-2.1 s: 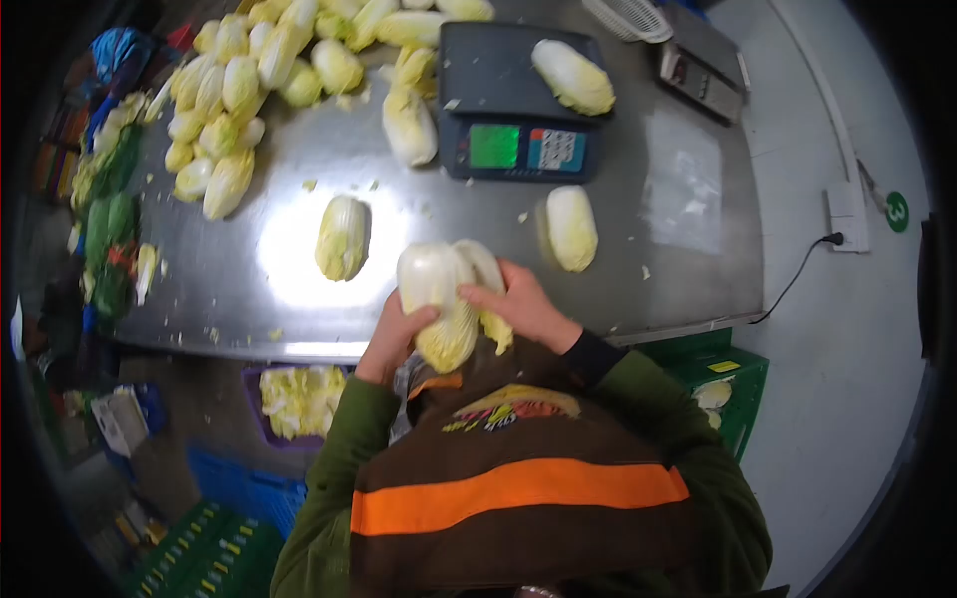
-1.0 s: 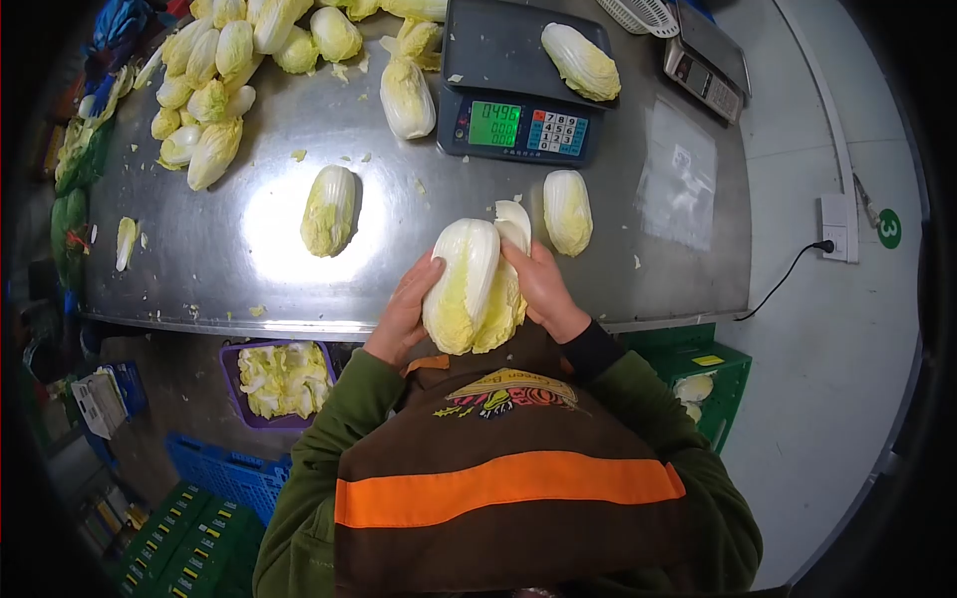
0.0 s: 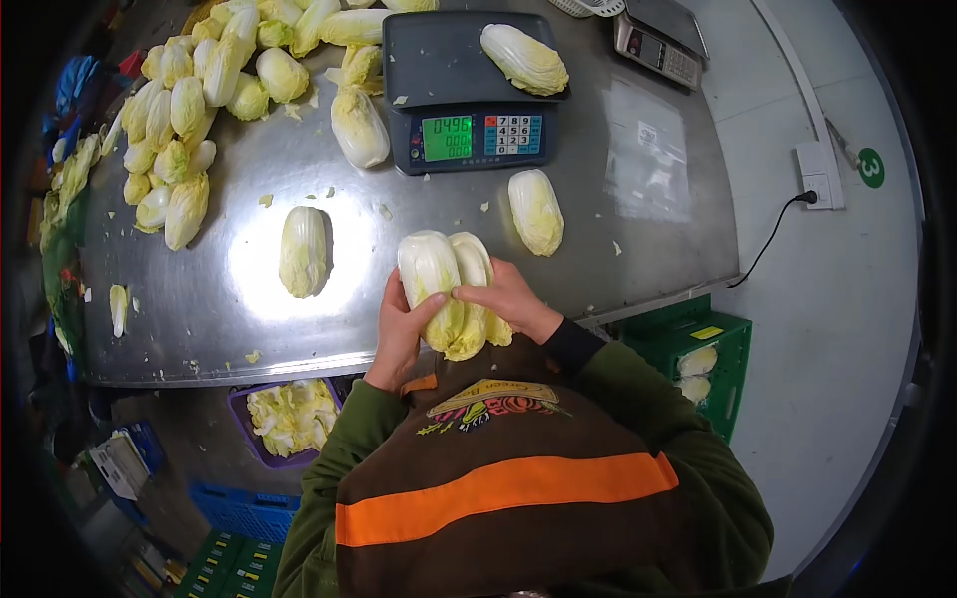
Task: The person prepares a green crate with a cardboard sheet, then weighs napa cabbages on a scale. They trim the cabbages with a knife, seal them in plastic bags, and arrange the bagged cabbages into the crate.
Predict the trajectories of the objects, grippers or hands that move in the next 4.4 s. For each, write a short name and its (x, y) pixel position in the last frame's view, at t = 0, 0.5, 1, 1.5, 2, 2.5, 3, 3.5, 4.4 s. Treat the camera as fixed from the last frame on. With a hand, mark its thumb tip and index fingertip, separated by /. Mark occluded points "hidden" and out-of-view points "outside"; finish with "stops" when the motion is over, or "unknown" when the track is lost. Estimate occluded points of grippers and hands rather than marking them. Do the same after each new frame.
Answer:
pale napa cabbage: (431, 287) (442, 286) (399, 291) (382, 307) (382, 307) (395, 304) (616, 287) (690, 298) (707, 201)
greenish-yellow napa cabbage: (305, 251) (305, 251) (305, 251) (305, 251) (305, 251) (308, 235) (527, 247) (612, 261) (612, 261)
bunch of outer cabbage leaves: (476, 292) (479, 263) (499, 250) (482, 260) (223, 402) hidden hidden hidden hidden
clear plastic bag with label: hidden hidden hidden hidden hidden hidden hidden (665, 165) (690, 196)
left hand: (441, 295)/(418, 259) (460, 294)/(419, 258) (415, 303)/(399, 266) (333, 264)/(293, 243) (242, 402)/(234, 404) (327, 254)/(285, 230) (504, 221)/(550, 231) (651, 222)/(647, 204) (697, 231)/(700, 230)
right hand: (456, 291)/(454, 266) (468, 276)/(466, 243) (503, 232)/(498, 206) (478, 248)/(474, 234) (425, 329)/(445, 328) (397, 301)/(420, 269) (619, 282)/(588, 275) (672, 330)/(670, 301) (676, 231)/(696, 214)

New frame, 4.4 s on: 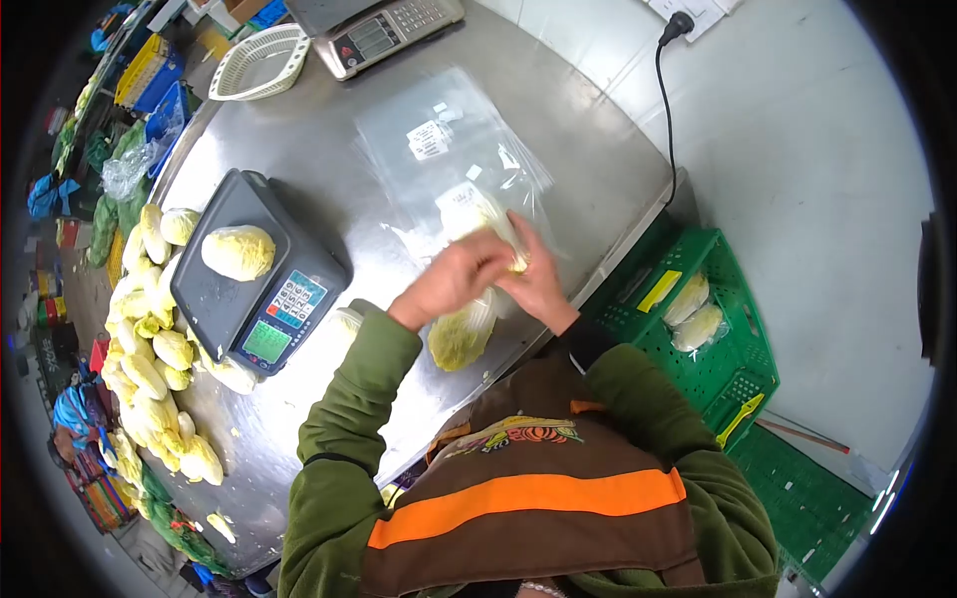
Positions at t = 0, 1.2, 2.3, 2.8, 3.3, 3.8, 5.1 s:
pale napa cabbage: (478, 224) (310, 419) (320, 437) (328, 425) (338, 434) (353, 458) (353, 458)
greenish-yellow napa cabbage: (462, 332) (462, 332) (405, 447) (339, 428) (320, 446) (350, 471) (350, 471)
clear plastic bag with label: (471, 217) (342, 407) (328, 423) (335, 422) (332, 445) (374, 463) (376, 465)
left hand: (501, 265)/(506, 258) (347, 481)/(328, 469) (331, 445)/(328, 441) (359, 486)/(360, 482) (344, 512)/(347, 509) (407, 519)/(398, 514) (413, 518)/(420, 510)
right hand: (485, 273)/(508, 216) (323, 407)/(331, 373) (414, 482)/(400, 435) (358, 466)/(351, 423) (328, 478)/(318, 443) (451, 493)/(449, 490) (429, 535)/(426, 532)

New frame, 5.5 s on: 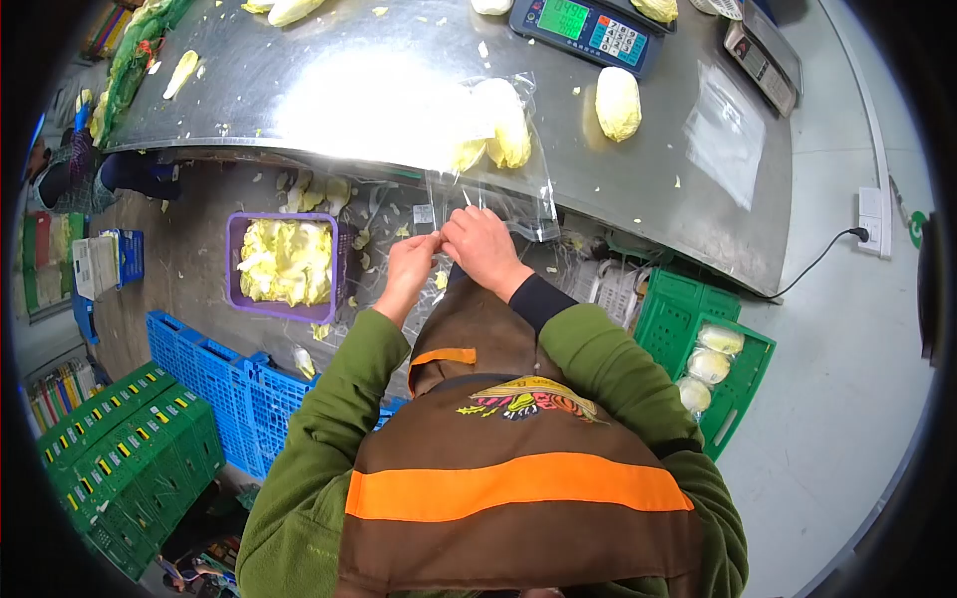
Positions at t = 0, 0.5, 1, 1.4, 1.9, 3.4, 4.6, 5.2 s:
pale napa cabbage: (502, 124) (502, 124) (502, 124) (535, 156) (516, 175) (671, 433) (700, 410) (700, 410)
greenish-yellow napa cabbage: (462, 135) (462, 135) (462, 135) (479, 145) (472, 165) (667, 411) (710, 388) (710, 388)
white and yellow napa cabbage: (618, 103) (618, 103) (618, 103) (618, 103) (618, 103) (618, 103) (604, 16) outside
large napa cabbage with frilly yellow tip: (655, 7) (655, 7) (655, 7) (655, 7) (655, 7) (655, 7) (655, 7) outside
clear plastic bag with label: (487, 157) (483, 153) (484, 156) (508, 144) (500, 169) (678, 424) (705, 400) (705, 400)
left hand: (436, 233)/(445, 240) (405, 239)/(404, 234) (426, 204)/(420, 197) (445, 99)/(435, 104) (437, 158)/(475, 129) (690, 417)/(693, 410) (535, 86)/(534, 87) (532, 63)/(531, 65)
right hand: (447, 246)/(452, 237) (592, 375)/(600, 368) (556, 189)/(554, 184) (594, 109)/(593, 124) (552, 201)/(549, 150) (666, 430)/(667, 432) (615, 1)/(619, 6) outside

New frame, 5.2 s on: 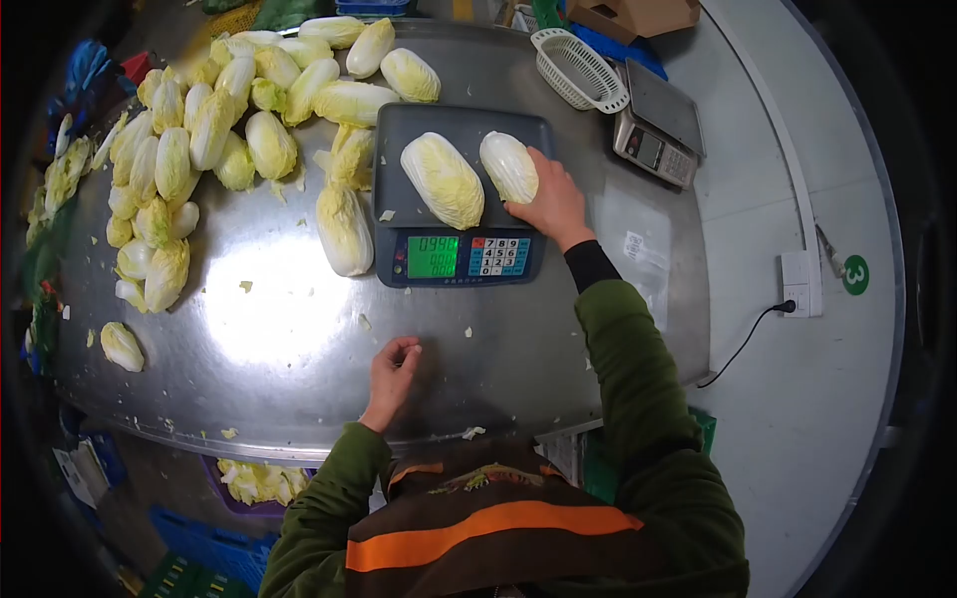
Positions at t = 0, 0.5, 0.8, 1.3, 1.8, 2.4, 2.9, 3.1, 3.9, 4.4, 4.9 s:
large napa cabbage with frilly yellow tip: (508, 167) (568, 325) (589, 377) (614, 389) (632, 387) (648, 348) (632, 347) (608, 366) (515, 367) (554, 364) (551, 375)
clear plastic bag with label: (636, 262) (636, 262) (636, 262) (636, 262) (632, 267) (643, 263) (633, 341) (607, 351) (507, 379) (542, 379) (552, 390)
left hand: (416, 349)/(416, 343) (485, 356)/(486, 350) (561, 339)/(566, 335) (631, 357)/(623, 339) (629, 288)/(628, 282) (643, 286)/(643, 281) (636, 425)/(638, 417) (617, 404)/(621, 366) (484, 431)/(467, 386) (517, 433)/(513, 420) (492, 438)/(473, 438)
right hand: (510, 206)/(532, 159) (616, 320)/(560, 319) (629, 374)/(584, 377) (635, 395)/(610, 385) (652, 397)/(630, 388) (663, 360)/(652, 345) (624, 375)/(642, 356) (609, 388)/(625, 368) (502, 385)/(540, 368) (550, 381)/(576, 369) (539, 445)/(564, 424)

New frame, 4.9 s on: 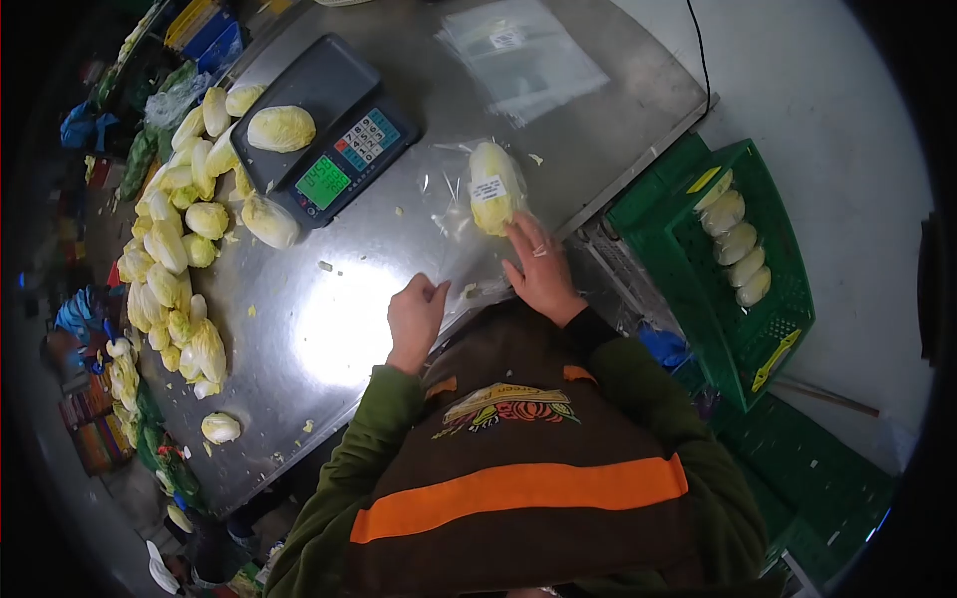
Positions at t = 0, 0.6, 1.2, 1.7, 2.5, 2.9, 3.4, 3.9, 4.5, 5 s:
large napa cabbage with frilly yellow tip: (495, 188) (495, 188) (495, 188) (495, 188) (509, 255) (506, 266) (502, 244) (697, 263) (791, 313) (765, 314)
clear plastic bag with label: (481, 202) (476, 221) (481, 220) (500, 215) (502, 258) (490, 274) (501, 242) (709, 244) (791, 313) (765, 314)
left hand: (447, 283)/(432, 294) (448, 301)/(452, 317) (458, 303)/(460, 317) (448, 291)/(439, 253) (419, 249)/(417, 255) (443, 302)/(434, 274) (476, 223)/(478, 221) (722, 193)/(713, 217) (725, 276)/(720, 274) (730, 265)/(725, 263)
right hand: (508, 263)/(510, 224) (465, 305)/(468, 297) (468, 318)/(471, 310) (641, 368)/(647, 344) (581, 230)/(581, 230) (544, 276)/(547, 270) (547, 266)/(536, 237) (716, 302)/(697, 259) (775, 320)/(798, 328) (762, 320)/(756, 330)

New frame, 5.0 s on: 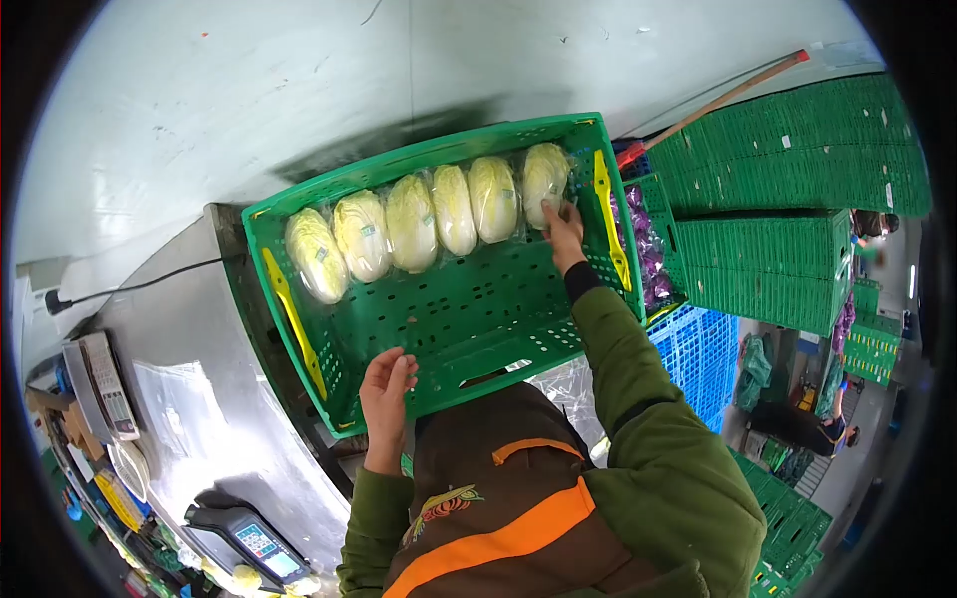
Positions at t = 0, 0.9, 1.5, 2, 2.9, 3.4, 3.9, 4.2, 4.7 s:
white and yellow napa cabbage: (247, 576) (247, 576) (247, 576) (247, 576) (247, 578) (243, 559) (251, 504) (261, 467) (227, 449)
long napa cabbage: (301, 586) (301, 586) (301, 586) (301, 586) (299, 581) outside (228, 564) stops
left hand: (400, 359)/(400, 349) (393, 458)/(392, 444) (379, 517)/(372, 516) (407, 562)/(410, 556) (292, 576)/(312, 586) outside (235, 566)/(210, 566) (197, 475)/(194, 472) (192, 454)/(190, 450)
right hand: (549, 200)/(561, 200) (352, 473)/(346, 472) (370, 526)/(351, 513) (362, 558)/(353, 538) (263, 590)/(236, 589) (226, 571)/(247, 576) (232, 513)/(246, 517) (247, 484)/(253, 473) (220, 478)/(214, 446)

